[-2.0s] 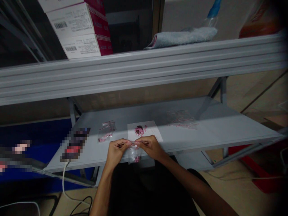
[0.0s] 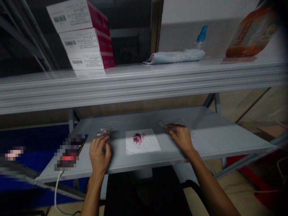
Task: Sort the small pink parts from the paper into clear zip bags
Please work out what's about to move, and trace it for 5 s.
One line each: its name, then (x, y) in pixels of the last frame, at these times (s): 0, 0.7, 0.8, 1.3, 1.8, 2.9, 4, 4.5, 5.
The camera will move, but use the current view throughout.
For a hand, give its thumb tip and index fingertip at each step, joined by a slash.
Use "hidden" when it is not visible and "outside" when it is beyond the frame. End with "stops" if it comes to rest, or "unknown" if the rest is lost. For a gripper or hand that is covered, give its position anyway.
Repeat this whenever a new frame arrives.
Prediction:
clear zip bag: (167, 125) (127, 149) (125, 151) (129, 151) (131, 155) stops
left hand: (109, 143)/(111, 138) (124, 146)/(124, 142) (123, 145)/(123, 141) (128, 147)/(129, 142) (130, 147)/(130, 141) (129, 149)/(127, 141) (131, 150)/(129, 142) stops
right hand: (169, 128)/(165, 126) (142, 141)/(140, 140) (141, 141)/(138, 140) (138, 140)/(136, 140) (134, 150)/(131, 155) (140, 145)/(138, 144) (140, 142)/(139, 142) (141, 140)/(139, 138) (142, 141)/(140, 141)

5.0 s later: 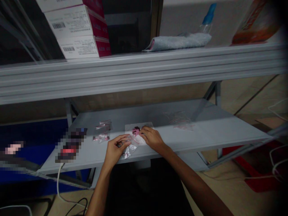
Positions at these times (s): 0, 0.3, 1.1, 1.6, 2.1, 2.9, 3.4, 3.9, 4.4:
clear zip bag: (130, 148) (130, 148) (130, 148) (130, 148) (130, 148) (131, 148) (131, 148) (132, 148) (134, 141)
right hand: (141, 134)/(139, 134) (137, 138)/(135, 133) (140, 136)/(138, 134) (140, 135)/(138, 133) (140, 135)/(139, 135) (147, 129)/(144, 128) (145, 132)/(142, 123) (136, 140)/(134, 135) (139, 137)/(137, 130)

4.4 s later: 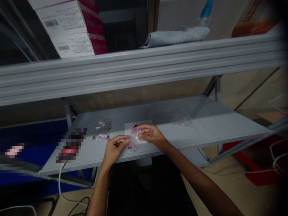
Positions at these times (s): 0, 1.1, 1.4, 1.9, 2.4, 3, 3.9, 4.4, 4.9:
clear zip bag: (134, 140) (131, 151) (132, 153) (131, 151) (131, 151) (128, 153) (104, 135) stops
clear zip bag: hidden hidden hidden hidden hidden hidden (171, 117) (135, 148) (128, 153)
left hand: (129, 141)/(128, 138) (127, 143)/(127, 142) (129, 145)/(129, 146) (128, 143)/(128, 143) (129, 143)/(129, 142) (130, 144)/(129, 145) (103, 135)/(94, 130) (136, 147)/(136, 142) (130, 142)/(127, 140)
right hand: (138, 135)/(136, 129) (133, 145)/(135, 143) (131, 145)/(132, 146) (133, 143)/(134, 145) (133, 143)/(134, 145) (132, 144)/(132, 147) (176, 118)/(171, 114) (139, 145)/(137, 145) (147, 128)/(141, 128)

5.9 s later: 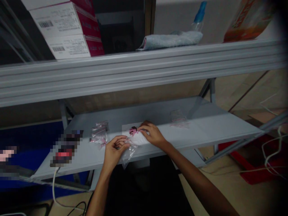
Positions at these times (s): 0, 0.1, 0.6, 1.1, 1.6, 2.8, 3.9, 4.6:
clear zip bag: (129, 154) (129, 153) (129, 153) (129, 154) (129, 153) (124, 149) (128, 157) (128, 156)
left hand: (130, 145)/(127, 138) (129, 144)/(126, 137) (130, 144)/(126, 138) (130, 145)/(128, 139) (131, 145)/(128, 139) (124, 140)/(119, 137) (131, 147)/(128, 141) (132, 147)/(128, 141)
right hand: (141, 131)/(137, 131) (142, 131)/(138, 130) (137, 135)/(137, 135) (140, 135)/(136, 133) (138, 135)/(137, 135) (138, 136)/(136, 134) (133, 139)/(131, 139) (131, 144)/(129, 143)

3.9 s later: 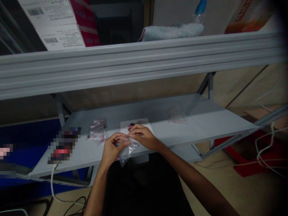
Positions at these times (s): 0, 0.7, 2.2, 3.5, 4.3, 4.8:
left hand: (130, 142)/(126, 137) (130, 142)/(127, 137) (129, 140)/(126, 136) (124, 136)/(124, 137) stops
right hand: (131, 135)/(129, 135) (129, 139)/(127, 139) (136, 127)/(134, 129) (127, 136)/(127, 138) (127, 139)/(128, 141) (127, 138)/(129, 141)

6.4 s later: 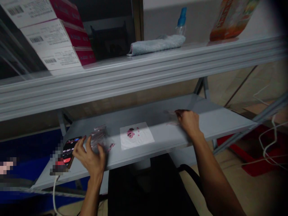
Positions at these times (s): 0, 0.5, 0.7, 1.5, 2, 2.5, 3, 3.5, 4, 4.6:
clear zip bag: (106, 143) (97, 143) stops
clear zip bag: (171, 116) (129, 149) (124, 147) (126, 152) stops
left hand: (101, 145)/(93, 136) (125, 150)/(126, 147) (119, 145)/(120, 142) (124, 148)/(122, 139) (122, 146)/(120, 137) (123, 146)/(121, 138) stops
right hand: (179, 114)/(176, 112) (135, 141)/(133, 143) (137, 136)/(136, 136) (131, 138)/(128, 135) (131, 140)/(128, 138) (132, 139)/(128, 139) (127, 146)/(124, 142) (132, 140)/(127, 137) (129, 142)/(127, 136) (136, 135)/(134, 134)

